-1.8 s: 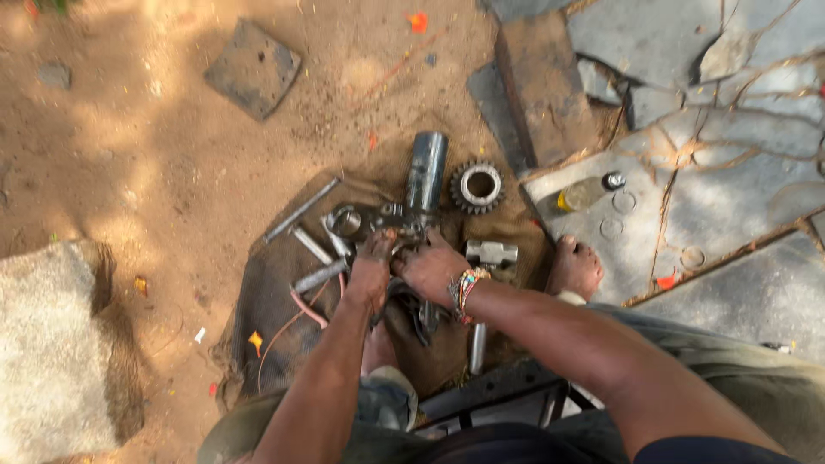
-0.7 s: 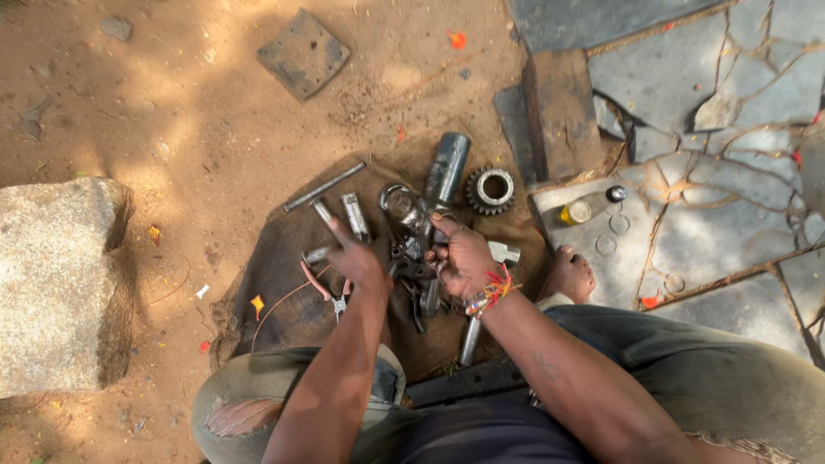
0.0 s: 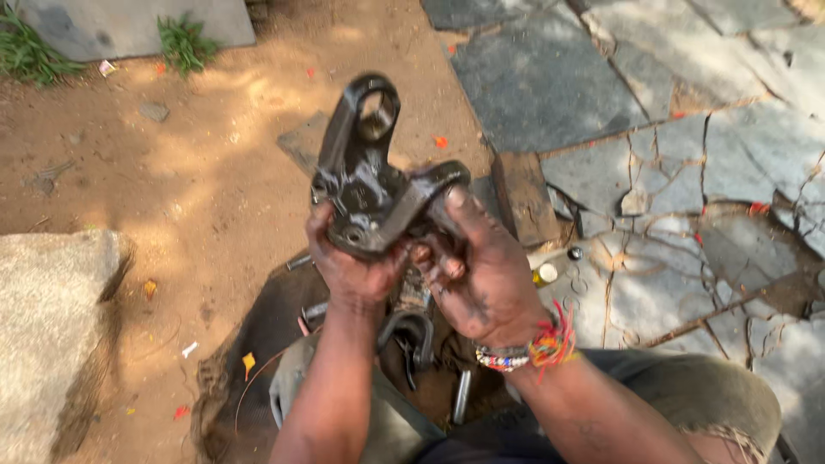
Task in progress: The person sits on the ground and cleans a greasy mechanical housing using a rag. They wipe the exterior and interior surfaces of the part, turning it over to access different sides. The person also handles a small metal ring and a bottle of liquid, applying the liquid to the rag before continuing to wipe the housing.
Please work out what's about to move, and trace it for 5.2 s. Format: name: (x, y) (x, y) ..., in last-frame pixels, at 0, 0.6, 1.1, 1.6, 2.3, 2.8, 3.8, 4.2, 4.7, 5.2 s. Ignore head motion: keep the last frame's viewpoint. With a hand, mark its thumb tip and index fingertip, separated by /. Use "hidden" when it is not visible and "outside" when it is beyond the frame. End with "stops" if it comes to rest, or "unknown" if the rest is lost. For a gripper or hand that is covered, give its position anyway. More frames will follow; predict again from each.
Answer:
greasy metal yoke housing: (371, 187) (341, 201) (345, 202) (343, 193) (340, 184) (348, 202) (363, 184) (355, 187) (364, 193) (381, 175)
left hand: (318, 204)/(367, 162) (315, 220)/(329, 185) (310, 221)/(328, 186) (301, 221)/(331, 183) (300, 210)/(327, 175) (322, 207)/(327, 183) (321, 209)/(349, 174) (318, 213)/(336, 173) (329, 205)/(346, 175) (287, 213)/(329, 164)
right hand: (453, 196)/(421, 189) (419, 228)/(418, 223) (412, 230)/(409, 226) (397, 250)/(396, 240) (406, 237)/(395, 229) (453, 239)/(428, 221) (423, 241)/(416, 233) (435, 236)/(431, 232) (432, 228)/(420, 225) (424, 237)/(425, 213)

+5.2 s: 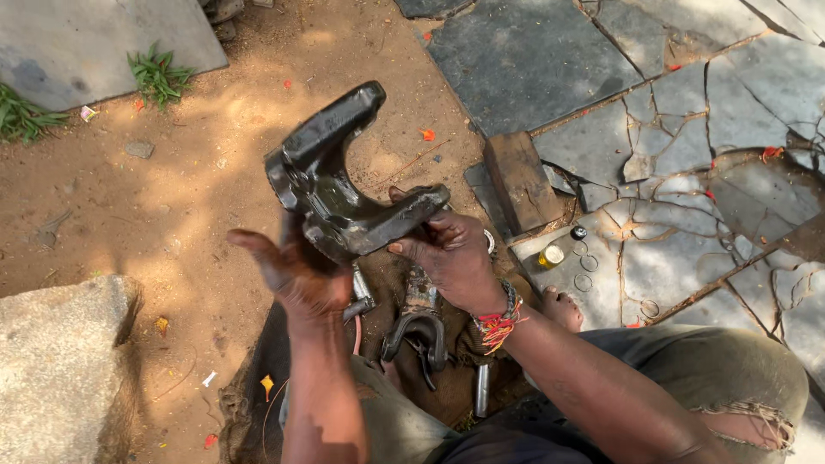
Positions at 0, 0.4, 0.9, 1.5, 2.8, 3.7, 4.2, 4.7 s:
greasy metal yoke housing: (342, 187) (338, 224) (325, 215) (337, 198) (340, 205) (343, 199) (353, 209) (367, 230)
left hand: (244, 238)/(289, 182) (277, 225)/(324, 209) (317, 218)/(342, 197) (347, 227)/(350, 217) (340, 230)/(350, 223) (365, 223)/(366, 212) (372, 229)/(367, 214) (375, 210)/(379, 222)
right hand: (396, 244)/(393, 220) (378, 244)/(372, 243) (369, 256)/(364, 261) (396, 235)/(384, 244) (392, 248)/(387, 266) (402, 281)/(406, 284) (403, 280)/(398, 275) (495, 263)/(450, 249)

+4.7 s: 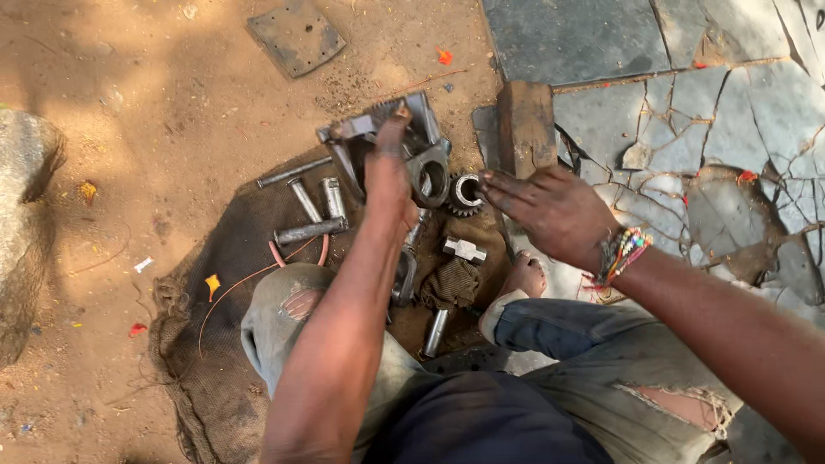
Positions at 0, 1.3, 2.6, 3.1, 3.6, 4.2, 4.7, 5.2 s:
greasy metal yoke housing: (389, 144) (421, 168) (424, 206) (422, 225) (449, 241) (445, 215) (418, 176) (396, 186)
clear bottle of yellow liquid: (550, 207) (550, 207) (550, 207) (550, 207) (550, 207) (535, 194) (544, 138) (472, 179)
small dark sandpaper piece: hidden (500, 212) (485, 232) (487, 238) hidden hidden (487, 234) (487, 234)
left hand: (408, 122)/(401, 137) (405, 140)/(429, 157) (432, 193)/(431, 202) (432, 215)/(428, 230) (451, 226)/(434, 243) (456, 231)/(438, 231) (414, 204)/(411, 201) (374, 224)/(380, 217)
right hand: (531, 213)/(486, 187) (508, 212)/(510, 211) (490, 235)/(492, 229) (486, 234)/(494, 241) (509, 237)/(512, 241) (517, 208)/(530, 201) (529, 155)/(534, 152) (483, 207)/(483, 187)

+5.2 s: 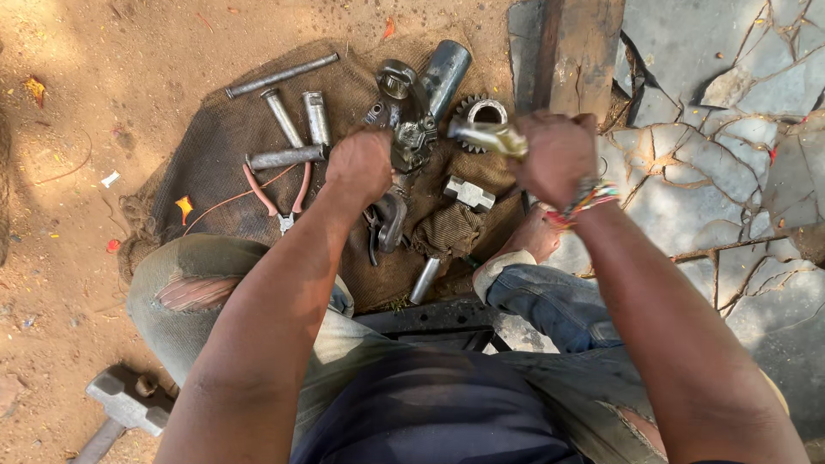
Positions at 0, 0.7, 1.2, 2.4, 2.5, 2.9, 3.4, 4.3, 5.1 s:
greasy metal yoke housing: (402, 113) (402, 118) (396, 122) (405, 128) (405, 128) (403, 127) (395, 130) (397, 128) (401, 138)
brown striped rag: (446, 229) (446, 229) (446, 229) (446, 229) (446, 229) (446, 229) (446, 229) (422, 134) (433, 139)
clear bottle of yellow liquid: (496, 137) (444, 169) (590, 144) (669, 198) (667, 197) (672, 207) (663, 204) stops
left hand: (367, 165)/(378, 153) (377, 171)/(378, 148) (405, 168)/(383, 162) (406, 184)/(389, 162) (406, 185)/(388, 163) (401, 183)/(384, 160) (401, 188)/(385, 167) (415, 190)/(409, 170) (418, 206)/(391, 186)
right hand: (511, 164)/(517, 135) (474, 185)/(470, 151) (576, 155)/(602, 139) (649, 198)/(665, 210) (644, 201)/(664, 213) (652, 210)/(666, 221) (543, 193)/(554, 187) (414, 152)/(427, 131) (436, 174)/(430, 154)

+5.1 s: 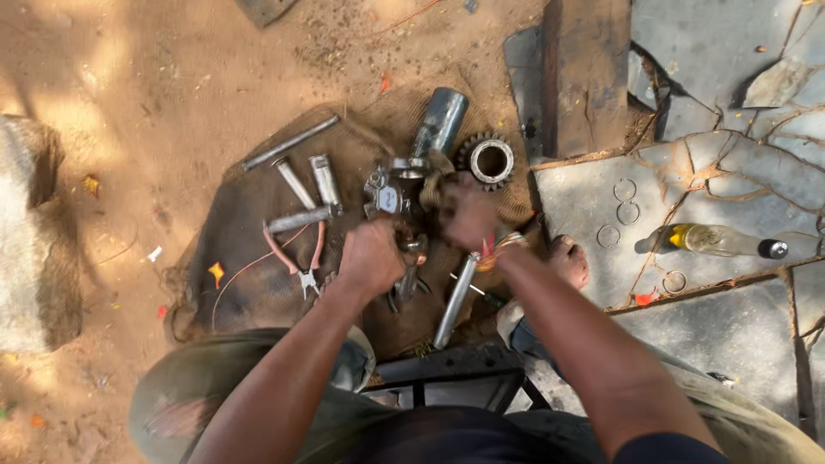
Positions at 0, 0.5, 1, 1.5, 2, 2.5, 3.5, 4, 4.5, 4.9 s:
greasy metal yoke housing: (400, 196) (394, 192) (394, 194) (400, 193) (522, 229) outside outside outside outside outside
brown striped rag: (438, 187) (410, 218) (416, 224) (419, 185) (582, 420) hidden outside outside outside outside
left hand: (422, 263)/(395, 243) (414, 237)/(399, 211) (415, 258)/(398, 221) (415, 211)/(393, 188) (504, 367)/(476, 297) unknown
right hand: (447, 219)/(439, 199) (446, 212)/(435, 216) (434, 206)/(429, 201) (465, 181)/(435, 186) (694, 236)/(542, 214) outside outside outside outside outside

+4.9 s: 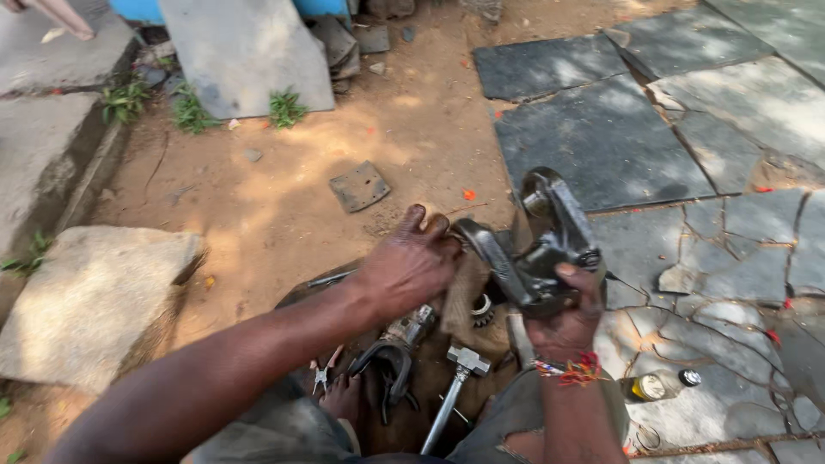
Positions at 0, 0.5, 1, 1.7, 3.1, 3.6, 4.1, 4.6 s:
greasy metal yoke housing: (539, 251) (539, 249) (542, 246) (516, 251) (515, 252) (507, 263) (523, 258) (530, 256)
brown striped rag: (464, 284) (475, 308) (469, 205) (452, 227) (433, 250) (436, 280) (447, 279) (467, 235)
left hand: (464, 130)/(454, 116) (479, 286)/(470, 258) (486, 246)/(489, 212) (437, 223)/(467, 222) (475, 284)/(464, 257) (406, 311)/(410, 287) (412, 290)/(417, 297) (436, 240)/(441, 225)
right hand: (567, 272)/(567, 236) (570, 262)/(566, 240) (539, 263)/(538, 245) (556, 262)/(532, 245) (544, 265)/(537, 248) (539, 272)/(529, 255) (558, 266)/(547, 248) (557, 274)/(530, 249)

